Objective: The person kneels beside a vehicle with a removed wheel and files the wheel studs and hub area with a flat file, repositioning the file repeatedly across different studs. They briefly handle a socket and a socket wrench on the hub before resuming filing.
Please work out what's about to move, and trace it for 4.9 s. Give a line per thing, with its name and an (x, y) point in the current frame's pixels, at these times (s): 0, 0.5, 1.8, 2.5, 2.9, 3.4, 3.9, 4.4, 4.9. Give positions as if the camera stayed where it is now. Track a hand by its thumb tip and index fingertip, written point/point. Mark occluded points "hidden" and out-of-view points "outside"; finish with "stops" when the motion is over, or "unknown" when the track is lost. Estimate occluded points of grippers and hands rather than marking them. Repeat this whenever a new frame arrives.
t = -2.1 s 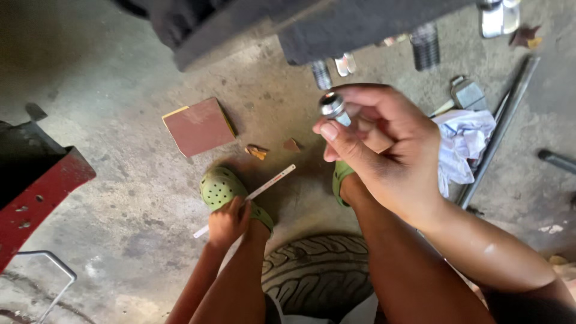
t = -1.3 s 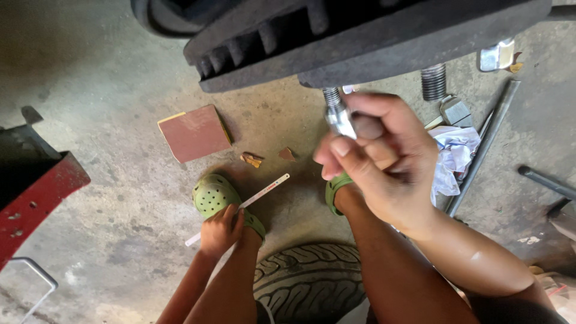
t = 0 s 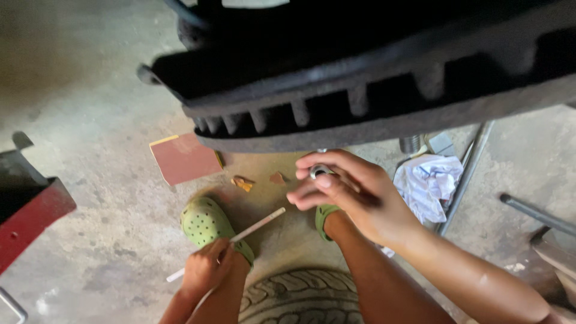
chrome lug nut: (321, 173) (327, 162) (326, 157) (323, 159) (323, 159) (321, 152) (321, 159) (323, 156) (325, 152)
right hand: (325, 181)/(309, 172) (326, 185)/(328, 149) (339, 173)/(331, 163) (344, 151)/(316, 165) (349, 146)/(298, 169) (330, 158)/(318, 154) (345, 150)/(298, 170) (331, 152)/(300, 163) (306, 144)/(334, 134)

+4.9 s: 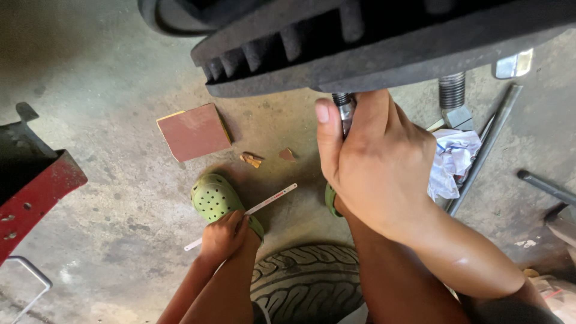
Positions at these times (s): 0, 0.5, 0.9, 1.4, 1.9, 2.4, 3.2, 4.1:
chrome lug nut: (347, 117) (348, 106) (349, 112) (346, 123) (342, 116) (343, 125) (341, 157) hidden
hacksaw blade: (241, 217) (241, 217) (242, 217) (242, 216) (243, 215) (244, 215) (244, 215) (236, 187)
left hand: (246, 219)/(240, 221) (246, 219)/(242, 218) (246, 218)/(242, 217) (246, 218)/(242, 215) (248, 216)/(244, 215) (249, 215)/(245, 214) (249, 216)/(245, 213) (254, 178)/(248, 165)
right hand: (327, 107)/(357, 96) (350, 110)/(331, 144) (333, 122)/(326, 139) (364, 94)/(322, 113) (337, 119)/(337, 103) (371, 112)/(331, 112) (341, 169)/(327, 153) (376, 141)/(365, 123)

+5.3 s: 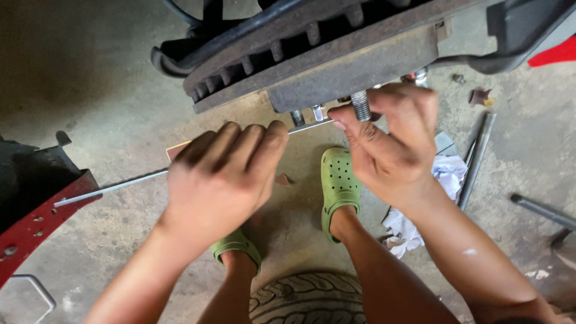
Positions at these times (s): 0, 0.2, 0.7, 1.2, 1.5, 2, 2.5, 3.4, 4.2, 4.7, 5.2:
hacksaw blade: (200, 163) (197, 164) (202, 163) (202, 166) (206, 159) (209, 159) (212, 157) (211, 155) (246, 143) (215, 158) (221, 152)
left hand: (265, 144)/(273, 128) (262, 148)/(274, 127) (279, 135)/(279, 119) (268, 148)/(273, 128) (272, 145)/(275, 124) (273, 142)/(269, 127) (258, 145)/(259, 133) (268, 145)/(258, 133) (274, 132)/(273, 129) (268, 137)/(264, 126) (262, 138)/(275, 115)
right hand: (340, 120)/(334, 108) (342, 116)/(333, 105) (338, 118)/(331, 107) (341, 115)/(333, 104) (346, 115)/(334, 110) (348, 109)/(324, 108) (350, 113)/(348, 103) (364, 110)/(355, 101) (369, 116)/(357, 107) (369, 115)/(357, 104) (362, 113)/(353, 96)

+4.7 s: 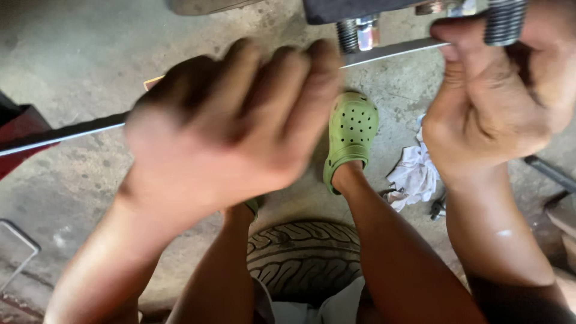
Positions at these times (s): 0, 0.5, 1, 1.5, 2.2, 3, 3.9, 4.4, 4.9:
hacksaw blade: (212, 101) (222, 94) (219, 100) (221, 90) (247, 87) (222, 96) (214, 99) (220, 93) (224, 79)
left hand: (297, 72)/(291, 53) (291, 73)/(317, 32) (290, 66)/(307, 29) (271, 78)/(285, 53) (266, 77)/(280, 41) (186, 153)/(181, 131) (231, 168)/(238, 162) (218, 166)/(226, 158) (65, 149)/(82, 125)
right hand: (445, 45)/(440, 23) (434, 41)/(435, 9) (430, 38)/(428, 18) (436, 48)/(432, 11) (435, 37)/(438, 19) (445, 32)/(445, 9) (440, 47)/(434, 19) (442, 39)/(439, 12) (442, 47)/(440, 15)

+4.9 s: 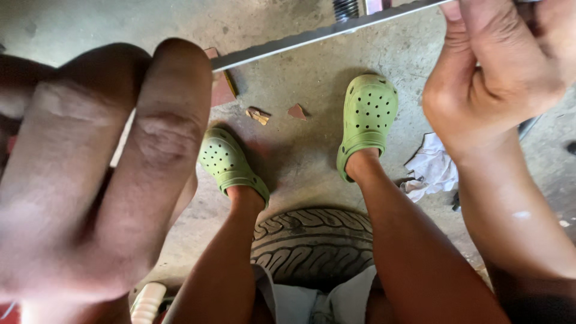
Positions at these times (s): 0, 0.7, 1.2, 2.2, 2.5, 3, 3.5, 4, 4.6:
hacksaw blade: (220, 63) (238, 78) (225, 65) (198, 76) (196, 73) (191, 73) (200, 83) (204, 80) (177, 73)
left hand: (73, 136)/(89, 112) (227, 160)/(237, 154) (229, 163)/(240, 158) (229, 160)/(239, 158) (229, 160)/(240, 159) (229, 160)/(240, 158) (230, 160)/(240, 157) (243, 148)/(251, 148) (270, 71)/(255, 17)
right hand: (465, 21)/outside (483, 21)/outside (480, 8)/outside (443, 25)/outside (440, 30)/outside (440, 30)/outside (438, 21)/outside (464, 25)/outside (404, 18)/outside

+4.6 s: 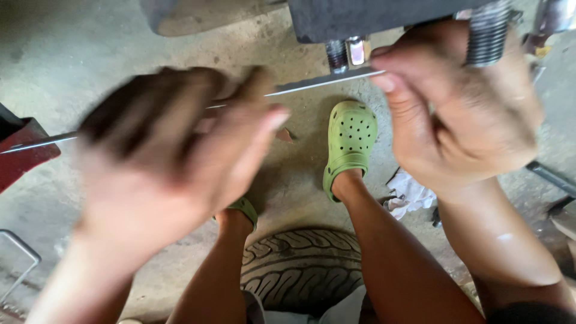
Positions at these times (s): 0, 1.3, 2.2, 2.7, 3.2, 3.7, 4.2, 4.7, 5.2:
hacksaw blade: (191, 110) (173, 121) (186, 109) (191, 106) (192, 102) (186, 104) (185, 103) (196, 97) (192, 95)
left hand: (274, 108)/(263, 66) (300, 103)/(311, 63) (300, 85)/(305, 55) (278, 103)/(288, 71) (261, 112)/(285, 65) (271, 102)/(299, 50) (259, 106)/(284, 58) (261, 122)/(285, 80) (265, 118)/(284, 79)
right hand: (384, 65)/(392, 53) (371, 54)/(379, 41) (369, 65)/(368, 44) (372, 58)/(371, 39) (383, 69)/(375, 46) (384, 65)/(376, 50) (372, 56)/(368, 44) (383, 70)/(375, 52) (393, 78)/(376, 54)

